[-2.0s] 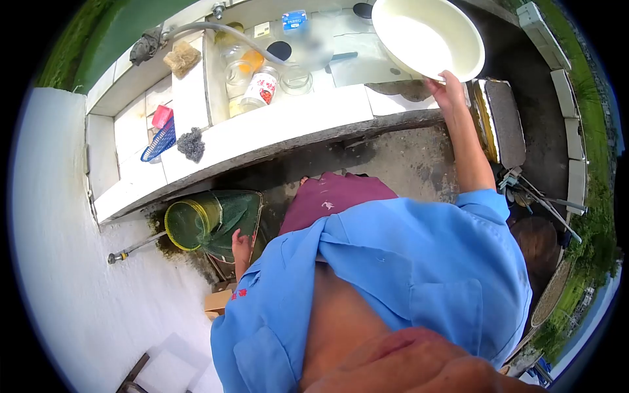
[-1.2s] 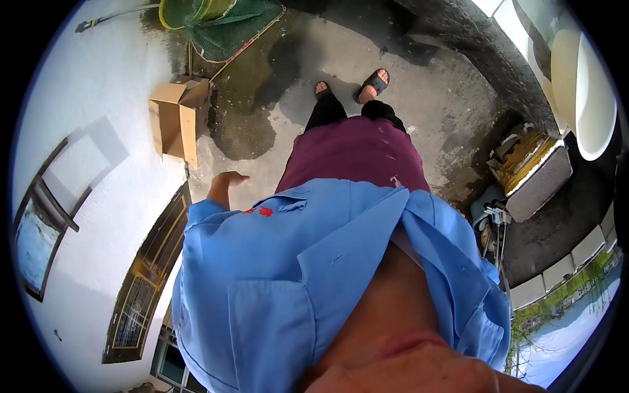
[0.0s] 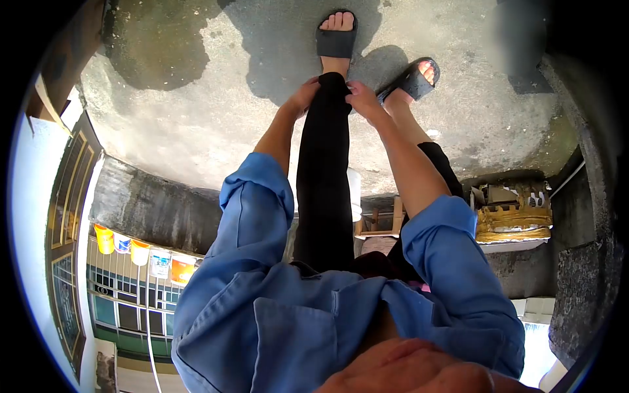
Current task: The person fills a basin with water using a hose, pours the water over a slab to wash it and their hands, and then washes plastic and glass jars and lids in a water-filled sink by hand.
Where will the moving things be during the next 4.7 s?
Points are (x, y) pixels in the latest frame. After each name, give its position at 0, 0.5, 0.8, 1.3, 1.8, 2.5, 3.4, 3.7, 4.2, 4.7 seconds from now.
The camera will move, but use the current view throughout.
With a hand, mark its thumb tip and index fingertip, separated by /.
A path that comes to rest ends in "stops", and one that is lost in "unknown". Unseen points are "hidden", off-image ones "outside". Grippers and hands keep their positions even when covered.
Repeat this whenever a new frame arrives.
left hand: (320, 87)/(323, 81) (307, 201)/(304, 198) (287, 252)/(290, 245) (121, 220)/(120, 203) unknown
right hand: (349, 94)/(350, 83) (362, 194)/(357, 183) (369, 265)/(362, 256) (471, 292)/(473, 282) unknown

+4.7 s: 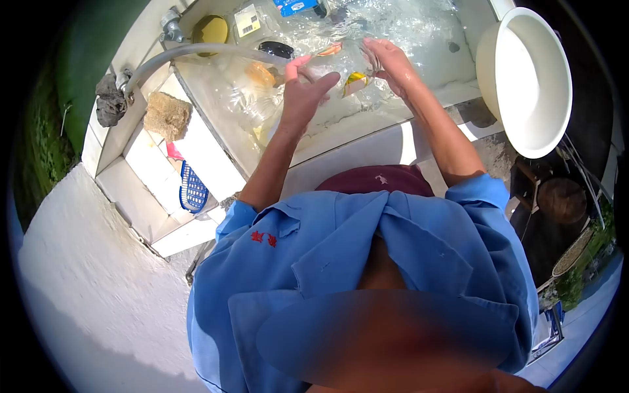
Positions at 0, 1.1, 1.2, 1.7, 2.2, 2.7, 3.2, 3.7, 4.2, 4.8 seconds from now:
glass jar with yellow peach label: (339, 67) (335, 69) (334, 63) (318, 56) (353, 72) (344, 92) (348, 60) (325, 62) (321, 65) (308, 62)
small clear jar: hidden hidden hidden hidden hidden (422, 6) outside outside (396, 33) (397, 21)
left hand: (338, 77)/(314, 60) (305, 73)/(336, 63) (306, 67)/(335, 62) (297, 54)/(280, 47) (350, 86)/(322, 52) (328, 80)/(323, 75) (308, 59)/(336, 57) (287, 71)/(318, 67) (285, 76)/(316, 72) (275, 75)/(305, 66)
right hand: (367, 40)/(366, 51) (333, 61)/(348, 60) (339, 44)/(351, 50) (361, 33)/(351, 41) (409, 17)/(424, 12) (427, 6)/(443, 6) (371, 1)/outside outside (420, 20)/(413, 32) (430, 23)/(408, 7)

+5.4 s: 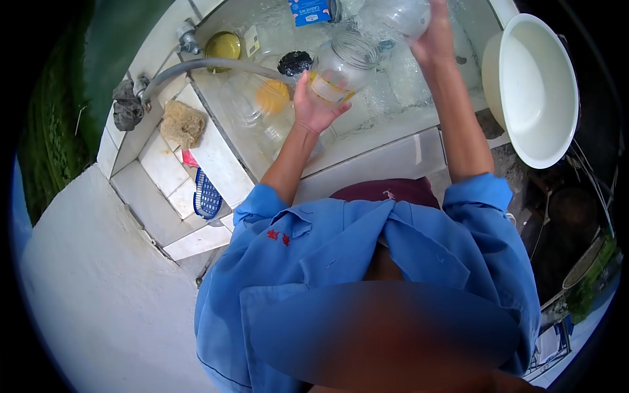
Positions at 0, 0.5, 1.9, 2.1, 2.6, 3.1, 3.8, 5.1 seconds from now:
glass jar with yellow peach label: (342, 67) (362, 79) (340, 42) (359, 37) (391, 38) (410, 72) (389, 73) (406, 73)
small clear jar: (395, 16) (435, 16) (446, 5) (441, 8) (433, 29) (435, 22) (434, 17) (434, 17)
left hand: (303, 73)/(334, 69) (339, 72)/(340, 68) (340, 86)/(308, 54) (360, 93)/(334, 60) (363, 85)/(334, 41) (385, 63)/(384, 69) (387, 61)/(389, 63) (313, 14)/(315, 21)
right hand: (424, 9)/(411, 6) (446, 20)/(437, 18) (440, 3)/(453, 3) (427, 12)/(446, 7) (418, 26)/(441, 16) (426, 18)/(440, 7) (304, 3)/outside (363, 10)/(353, 18)

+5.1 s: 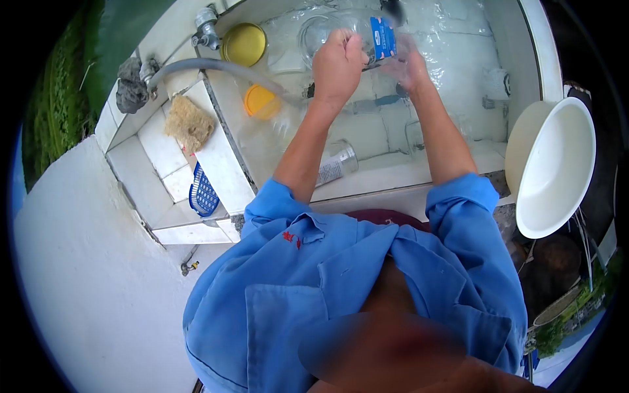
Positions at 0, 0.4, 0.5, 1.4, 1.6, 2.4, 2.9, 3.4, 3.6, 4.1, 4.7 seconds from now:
plastic cashew jar with blue label: (362, 41) (385, 46) (389, 47) (398, 60) (405, 71) (394, 72) (473, 53) (457, 45) (444, 43) (453, 28) hidden
clear ribbed plastic jar: hidden hidden hidden hidden hidden hidden (350, 46) (328, 62) (350, 57) (329, 64) (322, 75)
black plastic lid: (392, 10) (392, 10) (392, 10) (392, 10) (392, 10) (392, 10) (392, 10) (392, 10) (392, 10) (425, 57) hidden
left hand: (357, 37)/(356, 43) (334, 35)/(347, 45) (339, 31)/(352, 39) (374, 72)/(380, 60) (394, 100)/(401, 72) (391, 74)/(390, 74) (348, 81)/(336, 48) (374, 66)/(376, 66) (380, 73)/(380, 72) (350, 73)/(351, 68) (350, 80)/(351, 76)
right hand: (406, 36)/(392, 39) (447, 33)/(423, 28) (451, 37)/(456, 16) (459, 38)/(451, 40) (442, 36)/(458, 25) (390, 61)/(400, 44) (478, 41)/(486, 33) (417, 42)/(421, 35) (409, 42)/(410, 33) (447, 67)/(445, 63) (397, 96)/(411, 92)

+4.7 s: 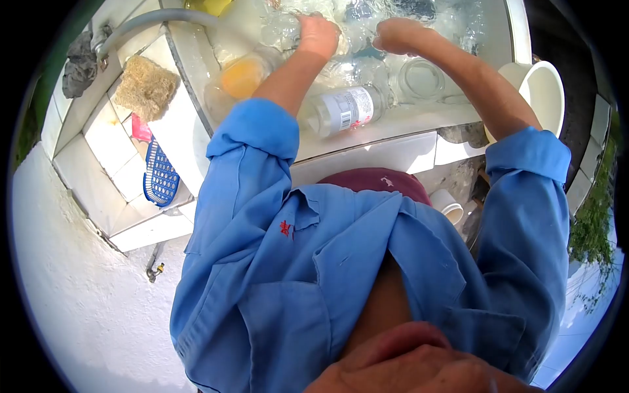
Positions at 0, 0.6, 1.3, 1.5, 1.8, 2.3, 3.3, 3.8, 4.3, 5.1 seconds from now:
plastic jar with red and white label: (346, 109) (338, 129) (320, 126) (323, 122) (349, 97) (314, 132) (411, 99) (417, 54) (373, 55) (390, 51)
clear ribbed plastic jar: (293, 32) (300, 31) hidden hidden hidden (293, 24) (327, 0) outside (323, 22) (318, 25)
left hand: (324, 37)/(323, 34) (325, 44)/(324, 40) (319, 32)/(318, 29) (318, 34)/(318, 30) (316, 34)/(315, 30) (315, 33)/(313, 29) outside outside (328, 2)/(312, 4) (343, 37)/(317, 6)
right hand: (380, 49)/(391, 47) (331, 87)/(328, 93) (316, 107)/(306, 101) (318, 117)/(311, 92) (363, 92)/(365, 59) (310, 117)/(320, 123) (448, 73)/(444, 80) (452, 46)/(438, 44) (380, 32)/(384, 36) (397, 47)/(401, 49)

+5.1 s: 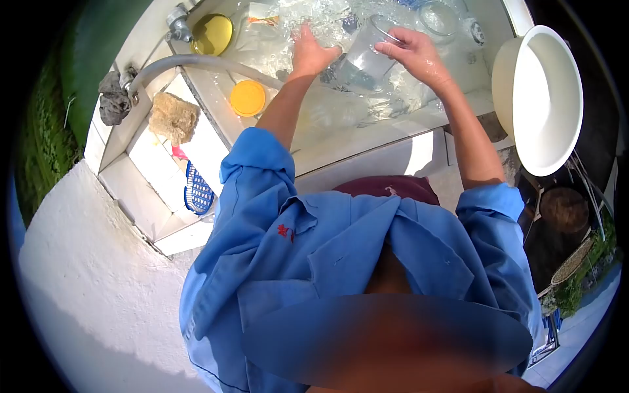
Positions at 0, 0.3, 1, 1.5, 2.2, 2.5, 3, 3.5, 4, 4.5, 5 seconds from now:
plastic jar with red and white label: (369, 54) (363, 76) (376, 57) (400, 49) (396, 46) (381, 75) (363, 73) (367, 95) stops
clear plastic jar with small pale label: (261, 22) (261, 22) (261, 22) (261, 22) (261, 22) (261, 22) (261, 22) (254, 36) (300, 38) (255, 42) (242, 152)
gold jar lid: (211, 35) (211, 35) (211, 35) (211, 35) (211, 35) (211, 35) (211, 35) (209, 41) (246, 37) (243, 42) (234, 52)
left hand: (340, 48)/(310, 24) (323, 39)/(294, 24) (323, 28)/(342, 29) (383, 84)/(372, 16) (383, 109)/(360, 21) (379, 106)/(362, 56) (332, 108)/(332, 73) (244, 46)/(236, 25) (267, 48)/(258, 36) (234, 34)/(235, 31) (213, 53)/(224, 43)
right hand: (380, 48)/(387, 49) (414, 45)/(410, 54) (451, 38)/(439, 43) (426, 87)/(440, 78) outside outside outside (258, 23)/(267, 4) (299, 42)/(303, 47) (318, 5)/(340, 12) outside/(354, 16)

